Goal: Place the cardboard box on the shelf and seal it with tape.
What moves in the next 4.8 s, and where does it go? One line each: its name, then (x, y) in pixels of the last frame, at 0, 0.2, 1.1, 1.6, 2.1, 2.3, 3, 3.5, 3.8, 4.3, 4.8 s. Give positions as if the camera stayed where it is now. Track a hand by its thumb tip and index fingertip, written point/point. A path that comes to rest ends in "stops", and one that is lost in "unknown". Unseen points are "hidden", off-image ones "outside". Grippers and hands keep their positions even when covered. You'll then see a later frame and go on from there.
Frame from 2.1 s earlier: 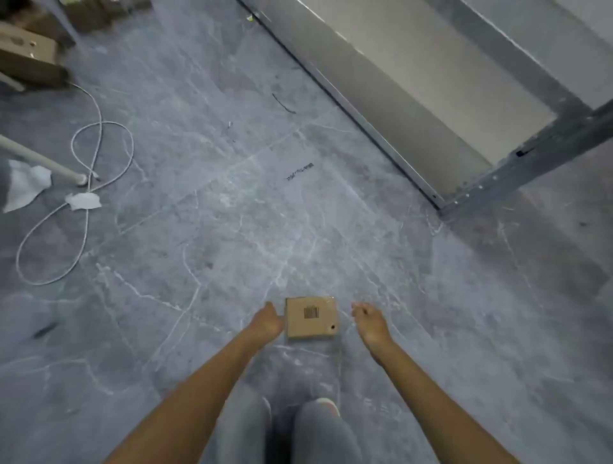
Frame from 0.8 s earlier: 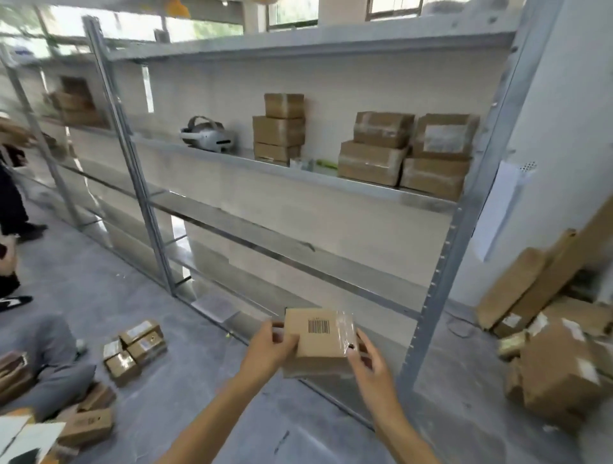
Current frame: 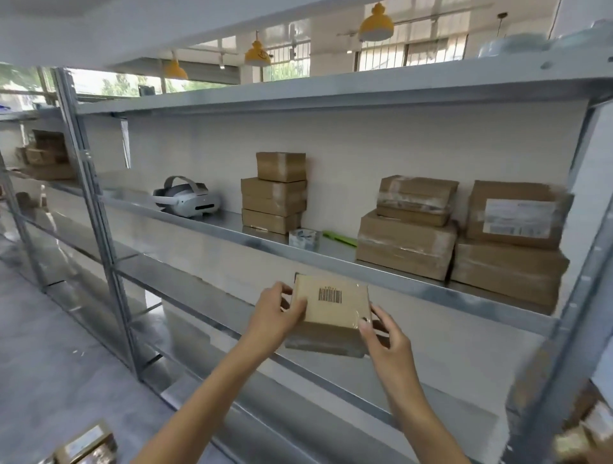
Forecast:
small cardboard box with barcode: (329, 313) (312, 269) (321, 198) (328, 223) (333, 235) (330, 234) (312, 229) stops
roll of clear tape: (304, 239) (304, 239) (304, 239) (304, 239) (304, 236) (304, 231) (294, 203) (296, 193) (291, 171) (311, 171) (284, 185)
left hand: (303, 292)/(294, 291) (292, 250)/(288, 250) (301, 199)/(301, 199) (308, 233)/(309, 229) (306, 239)/(304, 236) (305, 230)/(304, 228) (291, 200)/(293, 202) (292, 190)/(294, 191) (280, 169)/(285, 171) (295, 181)/(305, 191) (288, 171)/(288, 169)
right hand: (362, 316)/(367, 299) (338, 272)/(344, 261) (338, 182)/(348, 176) (340, 204)/(331, 202) (315, 207)/(342, 206) (306, 219)/(339, 208) (309, 230)/(310, 208) (311, 216)/(314, 202) (317, 199)/(316, 194) (309, 169)/(307, 168) (282, 177)/(282, 173)

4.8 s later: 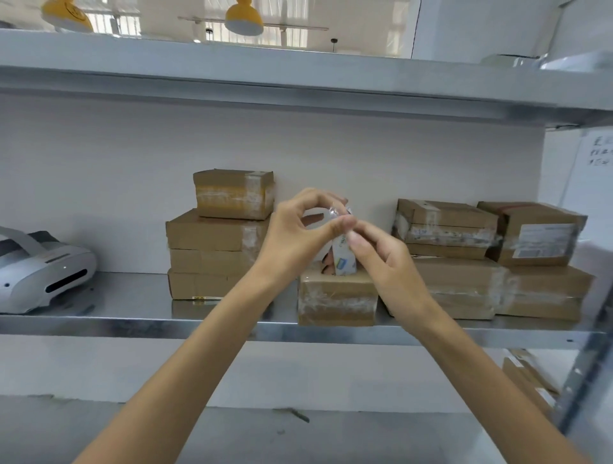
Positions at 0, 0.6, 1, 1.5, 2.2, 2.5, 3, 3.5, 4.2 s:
small cardboard box with barcode: (338, 295) (338, 295) (338, 295) (338, 295) (338, 295) (338, 295) (338, 295) (342, 295) (335, 277)
roll of clear tape: (338, 245) (332, 288) (337, 308) (317, 319) (312, 313) (317, 319) (322, 329) (320, 336) (330, 302)
left hand: (352, 221)/(346, 217) (334, 218)/(327, 219) (330, 231)/(325, 234) (318, 233)/(310, 237) (314, 251)/(308, 254) (315, 254)/(312, 248) (318, 249)/(318, 245) (331, 267)/(328, 265) (329, 252)/(321, 246)
right hand: (346, 233)/(330, 224) (335, 290)/(320, 321) (334, 296)/(322, 335) (317, 305)/(305, 337) (314, 308)/(305, 336) (316, 313)/(308, 342) (318, 316)/(305, 343) (317, 320)/(300, 346) (341, 300)/(335, 321)

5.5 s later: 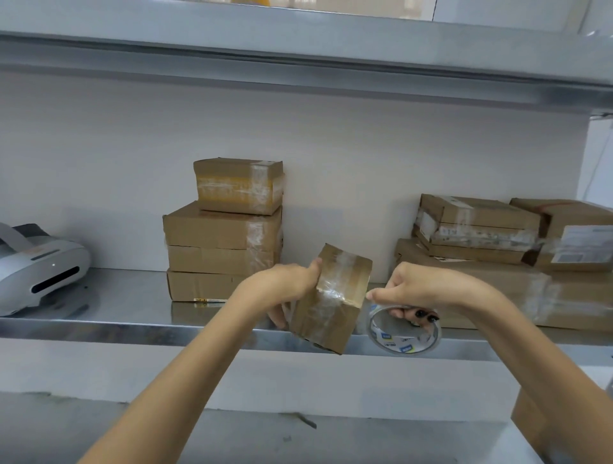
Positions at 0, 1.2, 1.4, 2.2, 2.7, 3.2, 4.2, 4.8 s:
small cardboard box with barcode: (331, 298) (330, 309) (341, 305) (337, 302) (341, 299) (346, 302) (339, 305) (338, 300)
roll of clear tape: (405, 327) (377, 286) (379, 263) (409, 276) (415, 313) (414, 313) (359, 260) (414, 293)
left hand: (319, 259)/(297, 289) (344, 313)/(348, 253) (351, 298)/(352, 248) (344, 306)/(319, 280) (345, 311)/(320, 282) (359, 307)/(363, 270) (339, 303)/(331, 269) (334, 310)/(326, 272)
right hand: (365, 295)/(401, 313) (348, 237)/(367, 279) (341, 212)/(371, 257) (359, 260)/(399, 274) (367, 294)/(407, 305) (363, 284)/(393, 313) (313, 228)/(344, 254) (368, 276)/(404, 284)

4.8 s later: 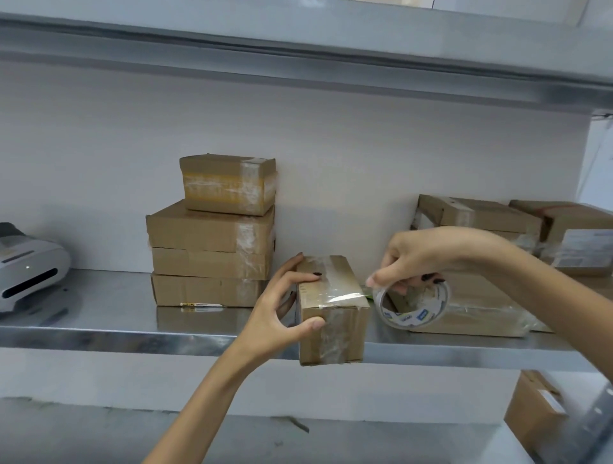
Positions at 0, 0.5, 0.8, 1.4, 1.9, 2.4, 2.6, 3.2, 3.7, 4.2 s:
small cardboard box with barcode: (332, 310) (339, 312) (327, 309) (337, 315) (332, 312) (330, 308) (327, 306) (317, 306) stops
roll of clear tape: (412, 299) (415, 320) (405, 310) (354, 273) (374, 278) (371, 288) (364, 286) (353, 295) stops
green utility knife: (369, 296) (369, 296) (369, 296) (369, 296) (369, 296) (369, 296) (369, 296) (369, 296) (382, 282) (396, 268)
left hand: (328, 318)/(320, 277) (350, 324)/(358, 271) (347, 306)/(351, 275) (339, 302)/(330, 260) (329, 308)/(324, 287) (326, 305)/(321, 283) (325, 304)/(320, 281) (311, 303)/(309, 283) stops
right hand: (364, 282)/(403, 291) (369, 295)/(402, 311) (372, 273)/(390, 309) (337, 229)/(353, 265) (351, 261)/(367, 278) (360, 294)/(374, 299) (365, 302)/(375, 302) (389, 282)/(371, 274) (363, 292)/(363, 300) (402, 284)/(388, 280)

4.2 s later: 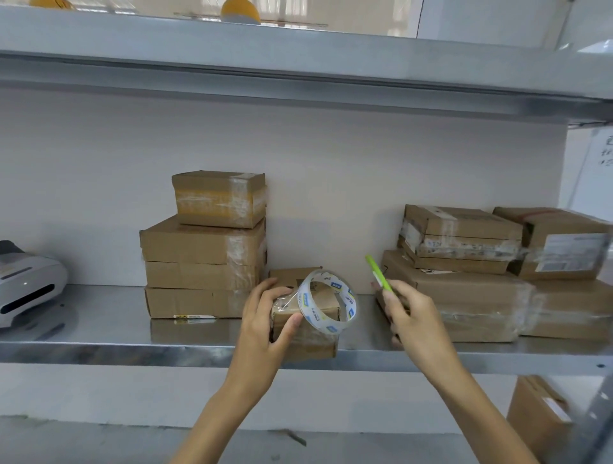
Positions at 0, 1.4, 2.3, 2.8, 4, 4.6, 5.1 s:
small cardboard box with barcode: (305, 314) (316, 314) (315, 311) (314, 308) (316, 306) (317, 298) (310, 299)
roll of clear tape: (328, 302) (328, 302) (360, 288) (343, 341) (343, 341) (319, 350) (370, 302)
green utility knife: (380, 276) (443, 274) (365, 328) (375, 305) (408, 292) (302, 398) (396, 315)
left hand: (299, 313)/(294, 291) (318, 310)/(306, 291) (311, 311)/(304, 291) (312, 311)/(306, 292) (306, 311)/(319, 298) (314, 297)/(319, 289) (304, 296)/(311, 289)
right hand: (387, 292)/(374, 288) (433, 242)/(378, 256) (347, 299)/(349, 294) (351, 260)/(338, 247) (377, 255)/(357, 256) (289, 369)/(305, 372) (392, 308)/(392, 294)

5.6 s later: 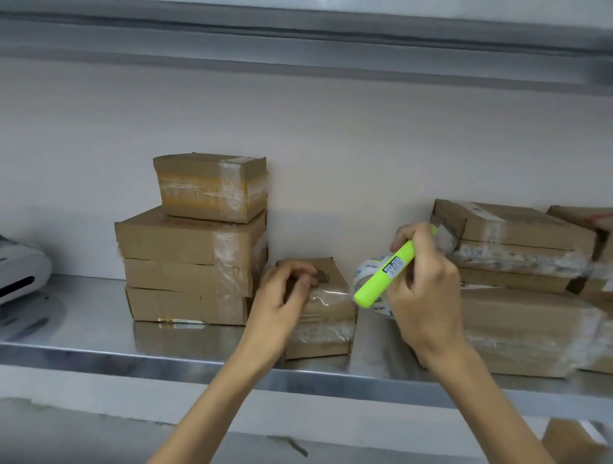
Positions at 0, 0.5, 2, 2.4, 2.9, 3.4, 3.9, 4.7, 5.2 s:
small cardboard box with barcode: (317, 308) (317, 308) (317, 308) (324, 307) (327, 304) (319, 305) (320, 317) (290, 324) (290, 324)
roll of clear tape: (380, 285) (375, 287) (375, 309) (383, 309) (380, 270) (380, 284) (380, 296) (376, 329) (361, 326)
green utility knife: (395, 267) (377, 275) (403, 244) (404, 298) (429, 251) (396, 278) (396, 302) (391, 358) (386, 376)
left hand: (306, 277)/(319, 275) (292, 282)/(316, 277) (312, 290)/(317, 298) (367, 316)/(359, 270) (340, 291)/(346, 267) (319, 288)/(324, 272) (335, 270)/(335, 281) (348, 325)/(337, 319) (345, 297)/(335, 313)
right hand: (395, 258)/(394, 252) (347, 263)/(365, 259) (353, 232)/(364, 265) (362, 256)/(364, 260) (362, 220)/(369, 230) (348, 252)/(363, 258) (360, 267)/(374, 273) (361, 321)/(367, 312) (354, 334)/(358, 316)

